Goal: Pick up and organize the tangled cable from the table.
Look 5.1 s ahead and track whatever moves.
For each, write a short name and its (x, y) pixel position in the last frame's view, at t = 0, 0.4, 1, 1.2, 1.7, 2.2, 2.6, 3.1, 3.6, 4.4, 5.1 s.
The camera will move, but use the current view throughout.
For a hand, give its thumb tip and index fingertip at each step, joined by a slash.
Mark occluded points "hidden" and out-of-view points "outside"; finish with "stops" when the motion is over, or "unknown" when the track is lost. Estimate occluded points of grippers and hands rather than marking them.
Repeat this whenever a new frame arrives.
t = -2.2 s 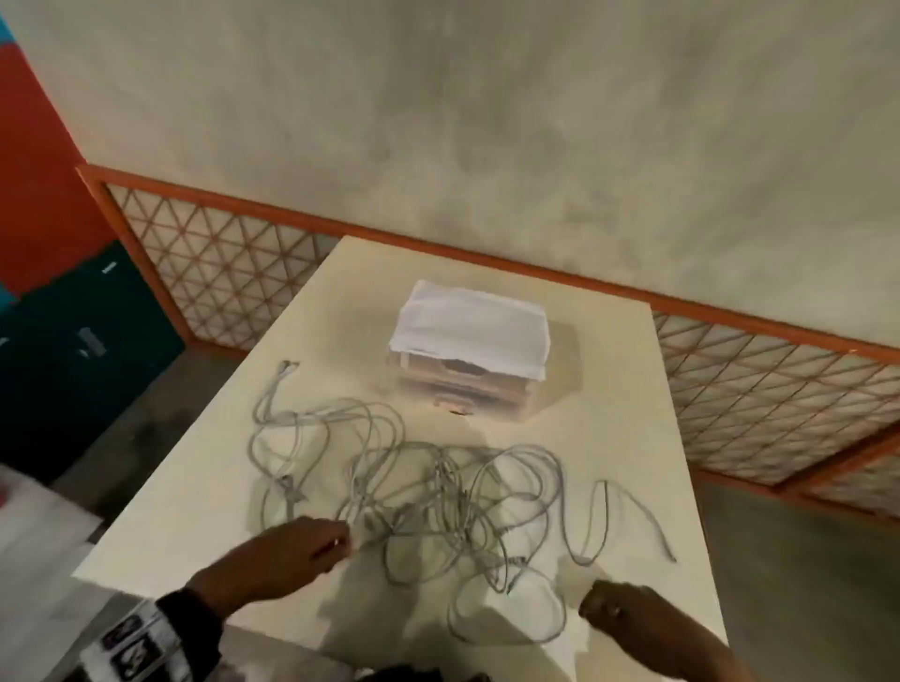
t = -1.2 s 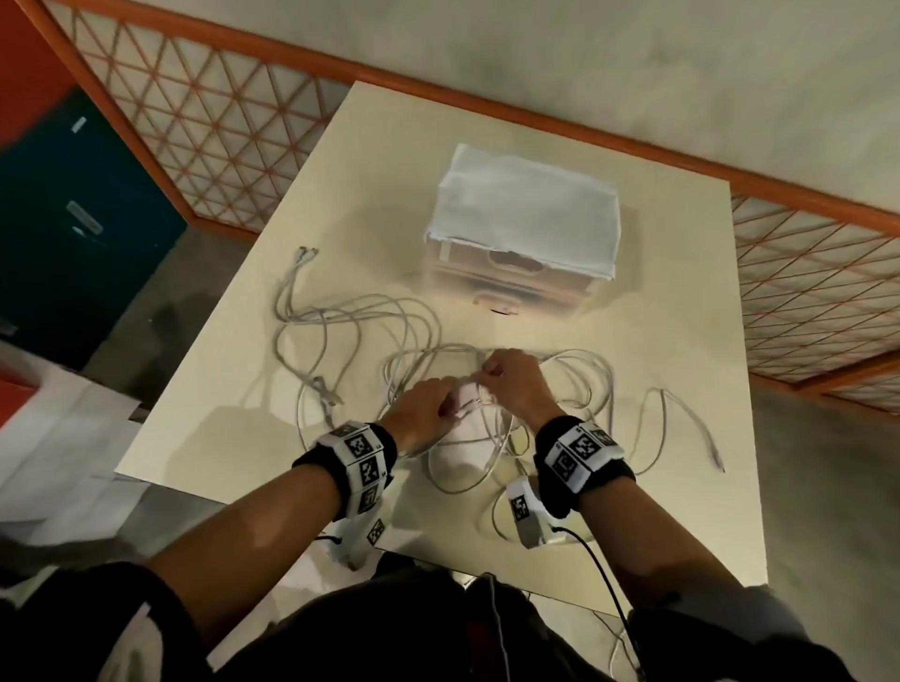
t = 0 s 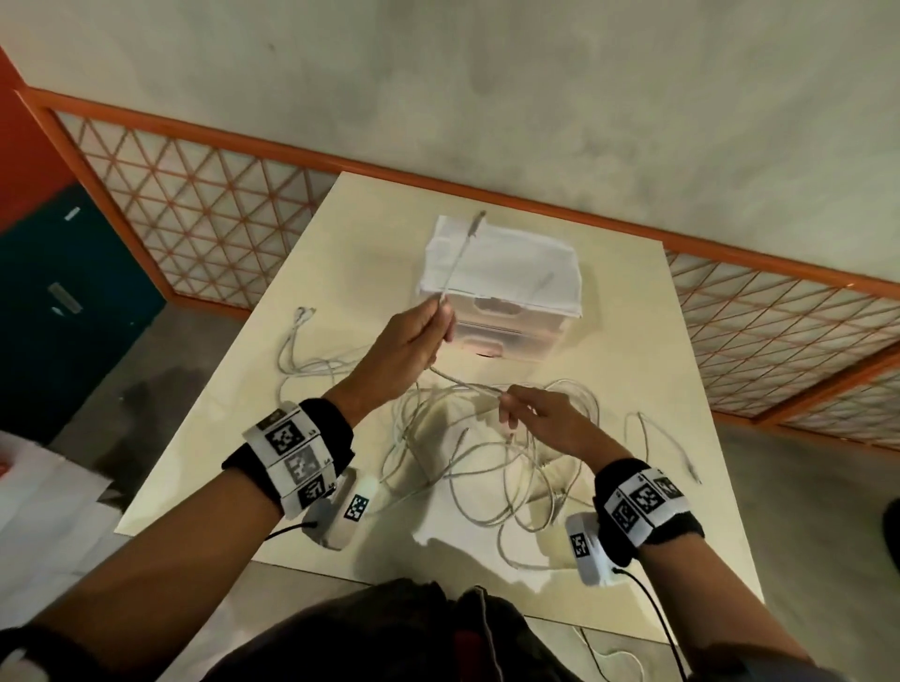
tangled white cables: (471, 422) (492, 410) (487, 408) (489, 415) (489, 419) (476, 418) (481, 396) (467, 407) (457, 402) (479, 401) (468, 419)
left hand: (449, 304)/(446, 336) (475, 341)/(474, 357) (424, 337)/(418, 356) (417, 309)/(433, 313) (454, 322)/(445, 340) (426, 327)/(409, 348) (410, 341)/(408, 364) (423, 320)/(403, 353) (423, 342)/(420, 345) (418, 353)/(408, 358) (365, 346)/(377, 368)
right hand: (501, 394)/(504, 423) (514, 354)/(504, 362) (562, 315)/(539, 329) (512, 338)/(497, 358) (504, 363)/(520, 378) (552, 351)/(532, 337) (562, 278)/(542, 270) (487, 402)/(476, 400) (481, 389)/(485, 388) (539, 309)/(529, 303) (530, 465)/(530, 465)

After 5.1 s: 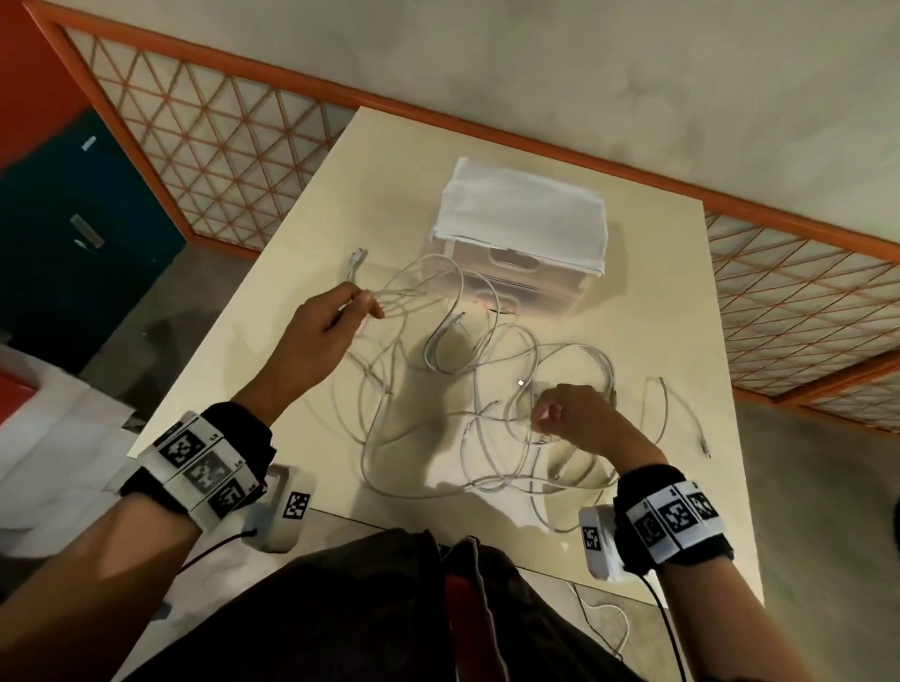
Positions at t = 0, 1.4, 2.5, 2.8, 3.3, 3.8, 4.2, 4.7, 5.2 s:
tangled white cables: (471, 373) (458, 374) (456, 360) (466, 365) (477, 358) (481, 362) (464, 364) (479, 348) (495, 345)
left hand: (368, 289)/(380, 314) (455, 372)/(463, 355) (450, 284)/(435, 305) (462, 370)/(447, 369) (419, 285)/(402, 288) (386, 313)/(374, 328) (457, 324)/(467, 355) (378, 255)/(379, 241) (359, 310)/(349, 314)
right hand: (533, 425)/(533, 425) (457, 377)/(467, 373) (475, 388)/(474, 379) (473, 361)/(482, 356) (528, 371)/(521, 389) (528, 292)/(522, 315) (451, 337)/(458, 353) (522, 391)/(522, 406) (578, 306)/(564, 307)

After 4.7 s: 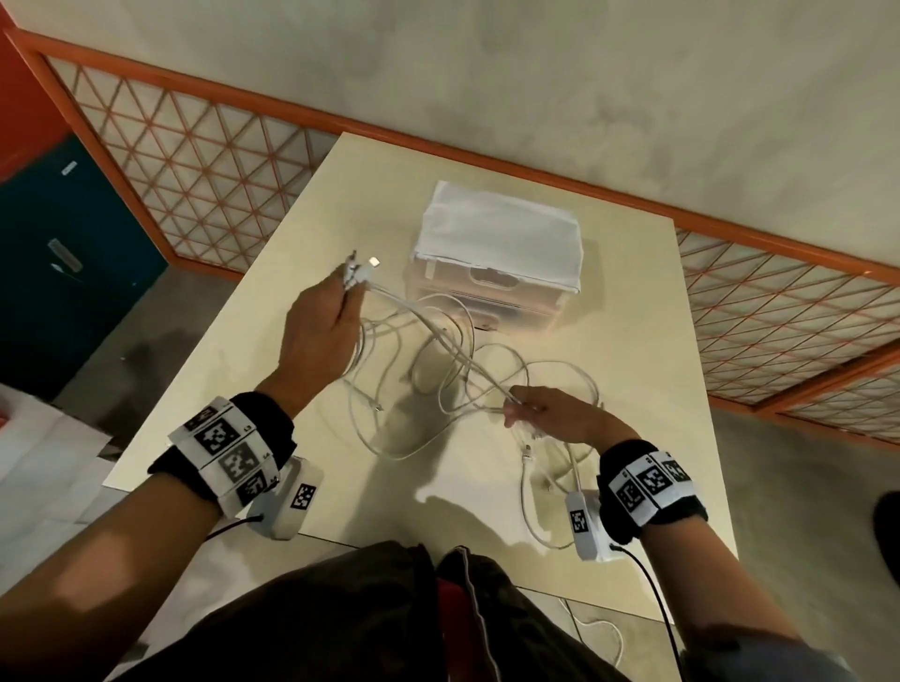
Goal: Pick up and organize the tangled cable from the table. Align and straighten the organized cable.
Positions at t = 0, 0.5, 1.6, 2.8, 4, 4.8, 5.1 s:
tangled white cables: (461, 366) (477, 362) (465, 370) (474, 409) (457, 398) (445, 397) (449, 391)
left hand: (359, 277)/(361, 263) (342, 331)/(332, 335) (387, 286)/(392, 301) (391, 441)/(372, 453) (441, 352)/(434, 364) (454, 328)/(464, 345) (464, 298)/(456, 333)
right hand: (505, 407)/(506, 422) (554, 322)/(541, 324) (514, 410)/(512, 430) (555, 470)/(566, 483) (472, 392)/(470, 387) (455, 397)/(444, 365) (402, 425)/(406, 409)

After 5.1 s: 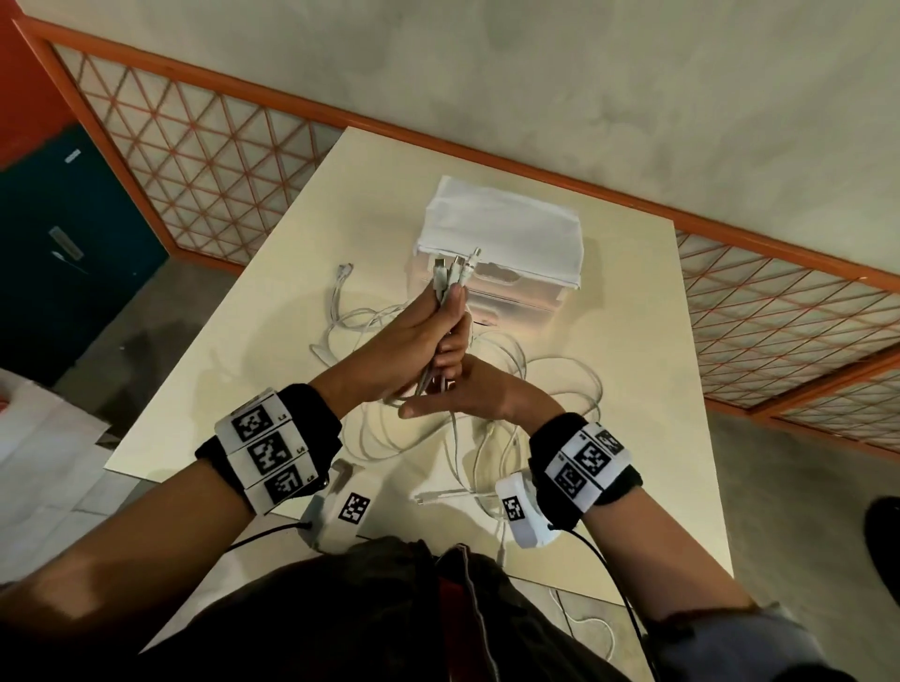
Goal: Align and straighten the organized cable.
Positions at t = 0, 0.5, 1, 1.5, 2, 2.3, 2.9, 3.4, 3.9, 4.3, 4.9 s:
tangled white cables: (450, 380) (456, 395) (463, 353) (464, 352) (453, 375) (457, 384) (468, 365) (473, 363) (475, 363) (480, 365) (486, 367)
left hand: (467, 287)/(458, 322) (460, 381)/(435, 363) (426, 286)/(404, 293) (412, 281)/(393, 281) (432, 322)/(441, 314) (451, 372)/(443, 378) (424, 336)/(427, 326) (433, 301)/(445, 276) (461, 283)/(476, 267) (437, 282)/(453, 267) (394, 309)/(398, 305)
right hand: (403, 412)/(406, 397) (454, 404)/(468, 393) (470, 378)/(480, 385) (499, 385)/(498, 379) (474, 369)/(468, 378) (480, 360)/(467, 357) (526, 357)/(524, 336) (543, 408)/(537, 384) (483, 322)/(481, 325) (499, 348)/(498, 352) (528, 296)/(534, 309)

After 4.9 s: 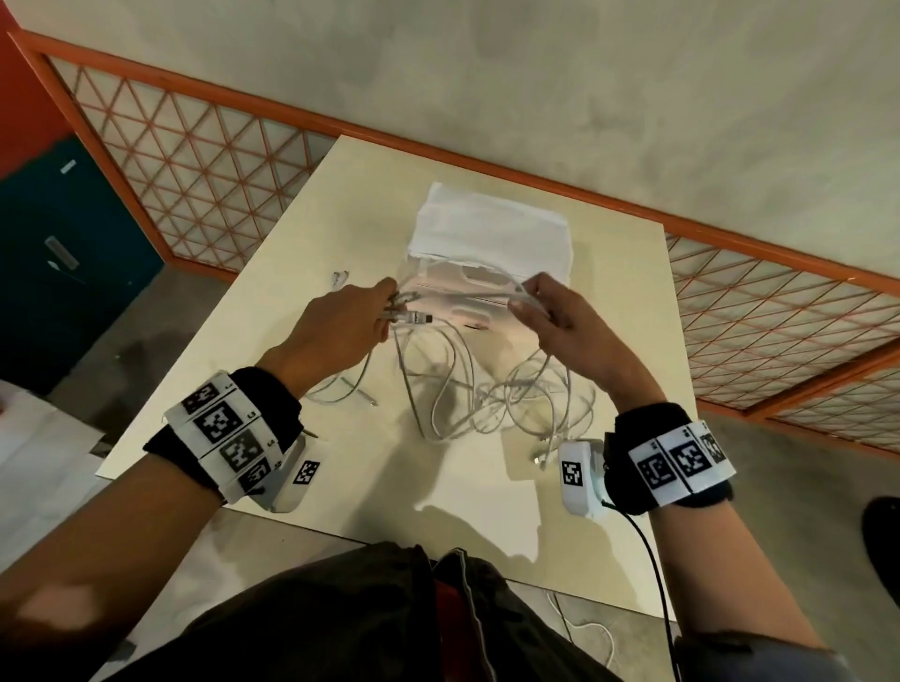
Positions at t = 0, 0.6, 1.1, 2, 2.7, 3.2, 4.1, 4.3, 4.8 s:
tangled white cables: (475, 368) (469, 381) (455, 382) (471, 364) (490, 348) (483, 361) (486, 344) stops
left hand: (383, 313)/(388, 309) (363, 336)/(373, 337) (411, 324)/(428, 287) (426, 290)/(441, 278) (411, 282)/(429, 266) (407, 272)/(425, 256) (397, 294)/(411, 284) (404, 303)/(423, 293) (397, 310)/(419, 297)
right hand: (514, 298)/(521, 310) (516, 368)/(545, 390) (485, 357)/(494, 383) (489, 387)/(500, 335) (623, 264)/(603, 266) (541, 372)/(553, 370) (591, 279)/(578, 274) (596, 279)/(574, 260) (643, 233)/(631, 215)

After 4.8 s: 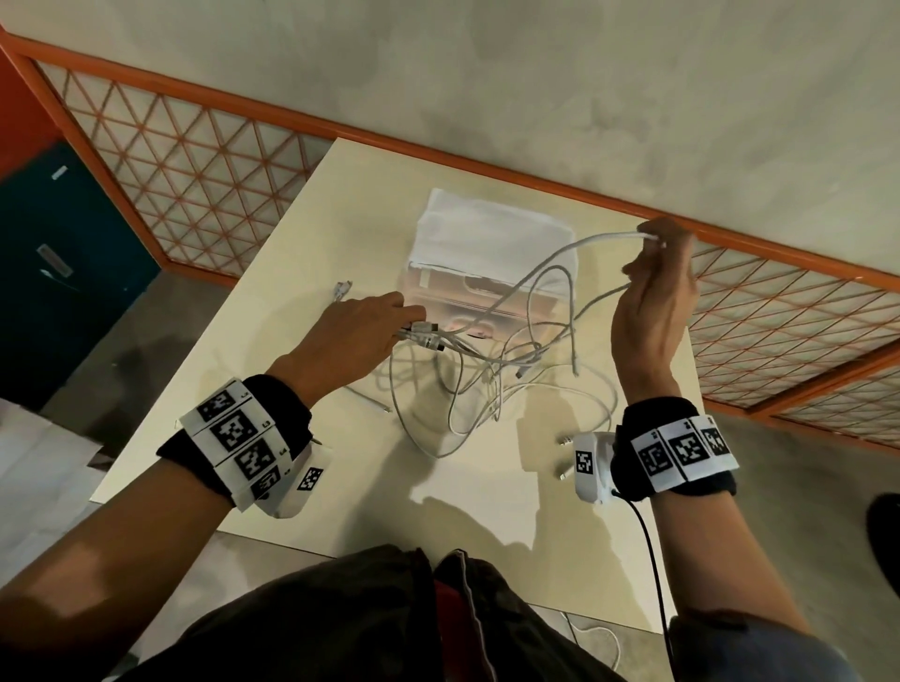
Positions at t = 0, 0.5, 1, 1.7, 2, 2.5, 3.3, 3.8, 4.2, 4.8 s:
tangled white cables: (489, 359) (470, 368) (478, 375) (478, 377) (480, 377) (479, 380) (467, 371) (471, 373) (460, 378) (459, 377)
left hand: (399, 327)/(422, 313) (376, 281)/(396, 264) (379, 287)/(400, 269) (381, 278)/(401, 259) (385, 275)/(404, 256) (369, 265)/(387, 245) (406, 261)/(426, 242) (375, 260)/(391, 235) (356, 321)/(351, 301) (447, 321)/(449, 314)
right hand: (657, 249)/(644, 229) (530, 386)/(548, 388) (549, 434)/(565, 423) (586, 408)/(584, 406) (581, 422)/(576, 430) (619, 412)/(602, 399) (473, 355)/(486, 330) (495, 374)/(508, 389) (528, 334)/(518, 359) (481, 356)/(481, 358)

